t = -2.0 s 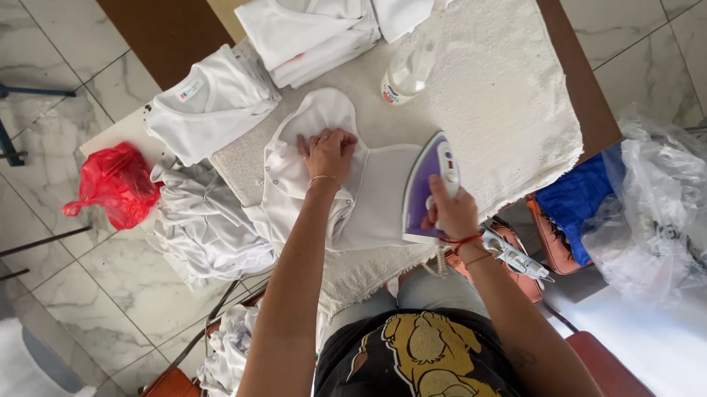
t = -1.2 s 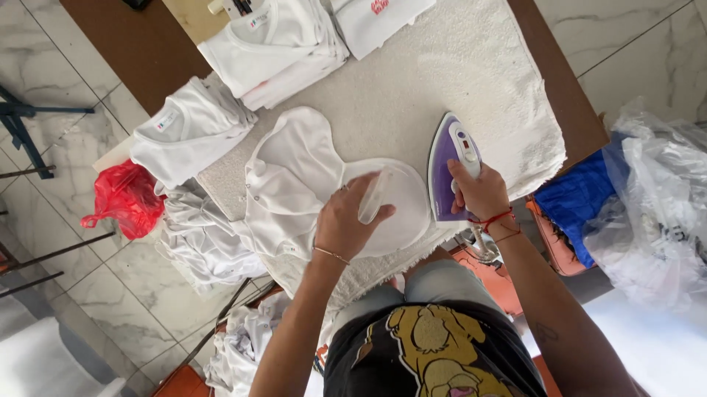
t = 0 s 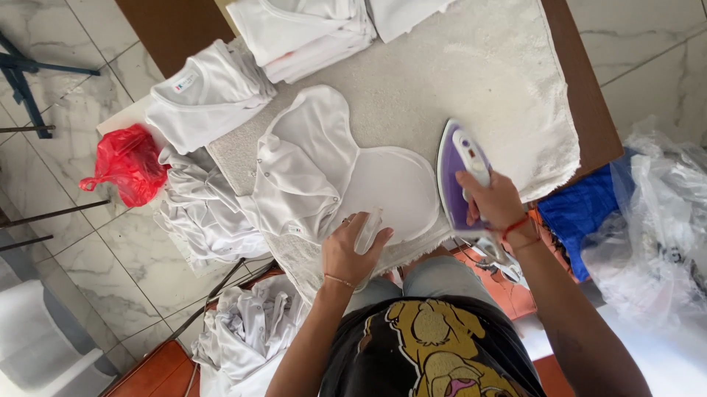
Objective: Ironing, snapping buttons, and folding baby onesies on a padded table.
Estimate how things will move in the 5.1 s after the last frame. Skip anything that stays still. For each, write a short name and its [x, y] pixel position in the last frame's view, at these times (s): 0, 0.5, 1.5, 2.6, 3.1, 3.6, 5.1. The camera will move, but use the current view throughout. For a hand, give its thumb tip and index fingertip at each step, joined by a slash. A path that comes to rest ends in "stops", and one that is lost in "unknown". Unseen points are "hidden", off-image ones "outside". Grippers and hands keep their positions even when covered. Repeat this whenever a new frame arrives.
purple and white iron: [464, 182] [402, 194] [427, 207] [436, 201] [421, 202] [386, 240] [360, 241]
clear plastic spray bottle: [367, 234] [371, 107] [375, 101] stops
left hand: [390, 234]/[376, 227] [396, 104]/[365, 80] [324, 232]/[308, 212] [326, 232]/[309, 213] [361, 250]/[349, 229] [348, 274]/[347, 276] [308, 268]/[304, 276]
right hand: [460, 174]/[468, 194] [389, 200]/[413, 202] [421, 211]/[442, 224] [430, 197]/[450, 222] [416, 206]/[440, 210] [394, 263]/[412, 239] [365, 270]/[385, 244]

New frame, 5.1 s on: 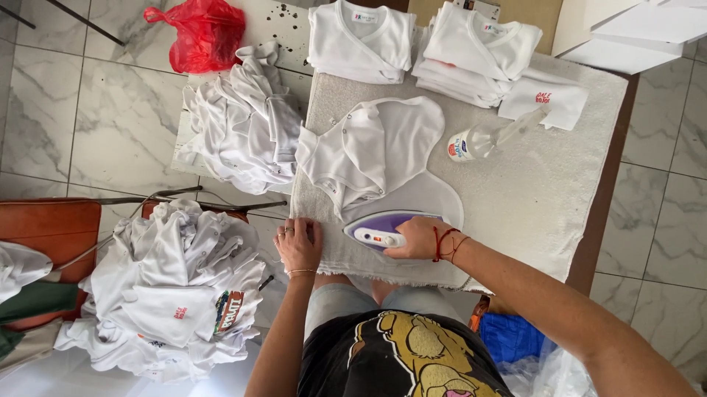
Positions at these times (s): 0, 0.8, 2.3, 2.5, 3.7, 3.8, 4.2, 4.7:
purple and white iron: [392, 230] [389, 234] [466, 250] [469, 227] [453, 237] [441, 227] [448, 209] [498, 235]
white baby onesie with teddy bear print: [378, 160] [378, 160] [378, 160] [378, 160] [378, 160] [378, 160] [378, 160] [381, 174]
left hand: [316, 225]/[308, 228] [317, 226]/[310, 229] [319, 225]/[312, 229] [320, 228]/[312, 232] [319, 230]/[311, 232] [319, 229]/[311, 232] [321, 227]/[313, 230] [341, 202]/[331, 206]
right hand: [383, 255]/[406, 247] [379, 256]/[398, 247] [463, 239]/[467, 264] [467, 218]/[468, 241] [454, 227]/[453, 251] [435, 219]/[440, 244] [443, 202]/[448, 233] [494, 228]/[499, 257]

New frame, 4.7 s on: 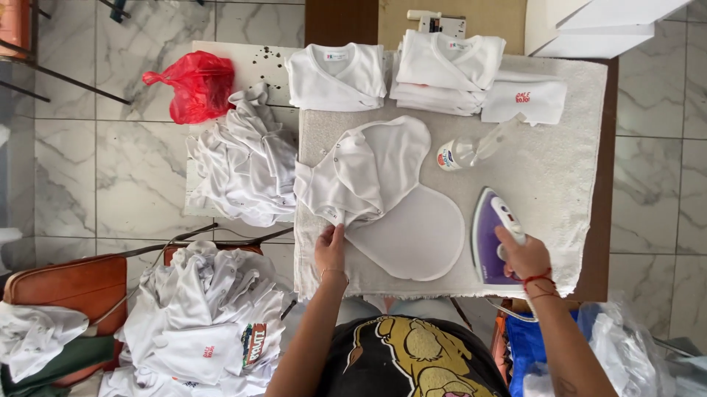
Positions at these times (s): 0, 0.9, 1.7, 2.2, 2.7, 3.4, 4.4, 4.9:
purple and white iron: [497, 237] [518, 228] stops
white baby onesie with teddy bear print: [376, 193] [402, 295] [342, 272] [396, 275] [382, 227] [384, 215] stops
left hand: [342, 225]/[335, 230] [388, 285]/[386, 259] [376, 299]/[351, 293] [348, 252]/[335, 241] [336, 235]/[317, 231] [385, 254]/[387, 248] [418, 219]/[418, 214] [417, 226]/[412, 220]
right hand: [492, 231]/[503, 259] [427, 260]/[431, 265] [372, 282]/[362, 268] [477, 258]/[478, 264] [391, 264]/[390, 254] [409, 210]/[414, 221] [430, 225]/[431, 224] [422, 218]/[424, 214]

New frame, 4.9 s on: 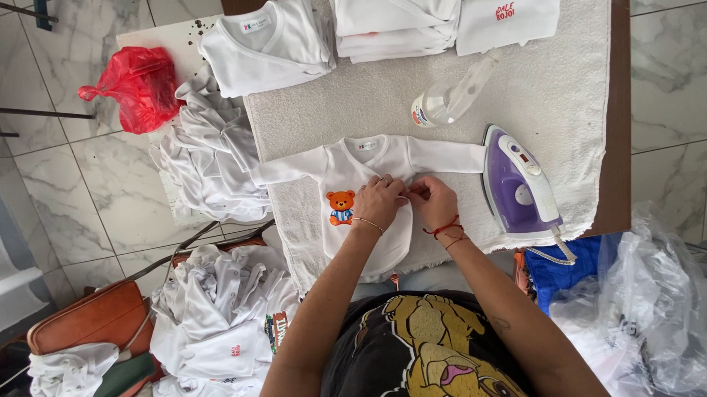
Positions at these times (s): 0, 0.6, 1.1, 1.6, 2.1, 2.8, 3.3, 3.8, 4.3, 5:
purple and white iron: [518, 182] [518, 182] [518, 182] [518, 182] [517, 187] [478, 185] [516, 166] stops
white baby onesie with teddy bear print: [365, 201] [364, 201] [364, 202] [366, 203] [367, 204] [367, 202] [401, 229] [399, 228] [398, 230] [404, 234]
left hand: [406, 201]/[399, 197] [405, 197]/[402, 191] [401, 188]/[402, 182] [396, 183]/[402, 179] [443, 211]/[449, 169] [412, 159]/[393, 145] [490, 268]/[482, 250] [378, 167]/[370, 162] [380, 162]/[380, 145] [407, 190]/[402, 154]
right hand: [410, 192]/[411, 187] [413, 193]/[415, 188] [419, 193]/[415, 186] [419, 199]/[417, 193] [516, 189]/[553, 155] [467, 175]/[484, 151] [506, 158]/[526, 133] [424, 202]/[419, 194] [408, 214]/[411, 204] [519, 178]/[547, 167]

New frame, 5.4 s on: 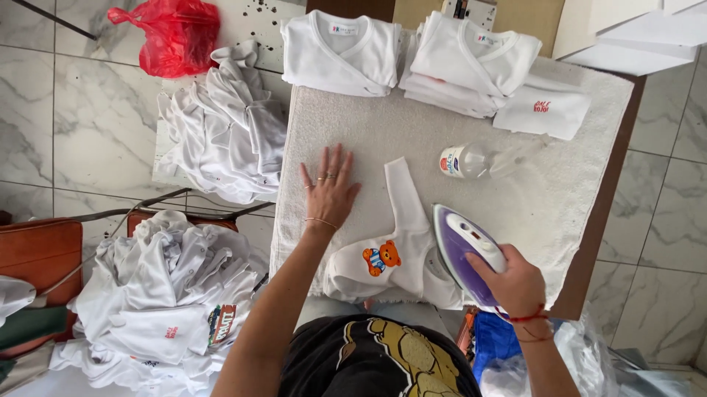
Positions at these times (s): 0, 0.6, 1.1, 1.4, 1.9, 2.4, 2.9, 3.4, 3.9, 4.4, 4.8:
purple and white iron: [470, 254] [413, 199] [410, 188] [429, 211] [529, 235] [529, 243] stops
white baby onesie with teddy bear print: [395, 259] [395, 259] [395, 259] [395, 259] [413, 262] [371, 217] [365, 195] stops
left hand: [361, 183]/[351, 152] [333, 193]/[324, 165] [330, 195]/[323, 166] [349, 206]/[350, 206] [437, 237]/[428, 228] [305, 177]/[306, 171] [345, 251]/[335, 249] [353, 272]/[341, 274] [351, 252]/[349, 249] [354, 277]/[361, 257] [352, 269]/[345, 260]
right hand: [464, 258]/[488, 256] [404, 200]/[431, 202] [403, 185]/[429, 188] [424, 207]/[449, 208] [513, 242]/[552, 232] [448, 202]/[454, 194] [377, 284]/[369, 264] [366, 283]/[377, 265] [371, 266]/[370, 259] [373, 264]/[375, 261] [367, 265]/[369, 259]

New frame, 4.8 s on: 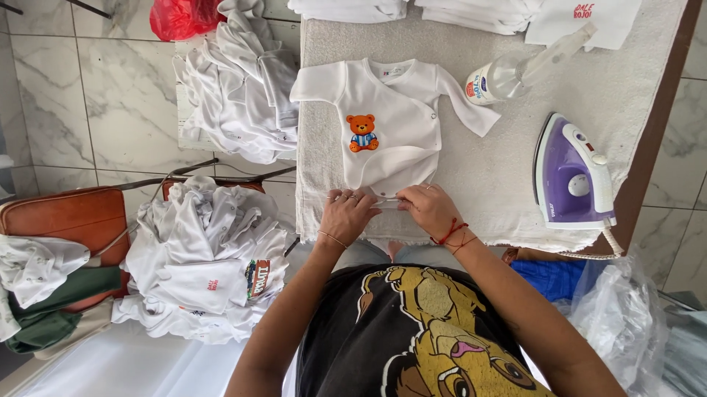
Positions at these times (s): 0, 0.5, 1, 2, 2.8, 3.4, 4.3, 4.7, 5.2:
white baby onesie with teddy bear print: [390, 130] [389, 128] [390, 127] [390, 132] [397, 135] [399, 177] [394, 163] [394, 163] [394, 171]
left hand: [380, 208]/[373, 200] [380, 199]/[376, 193] [379, 194]/[374, 193] [358, 187]/[352, 189] [361, 110]/[371, 104] [334, 235]/[341, 231] [369, 226]/[371, 223] [399, 230]/[392, 225] [365, 145]/[345, 136]
right hand: [395, 205]/[398, 199] [393, 197]/[397, 195] [399, 193]/[404, 186] [388, 193]/[387, 195] [461, 89]/[448, 114] [494, 223]/[493, 214] [390, 242]/[373, 234] [420, 224]/[415, 215] [423, 139]/[441, 117]

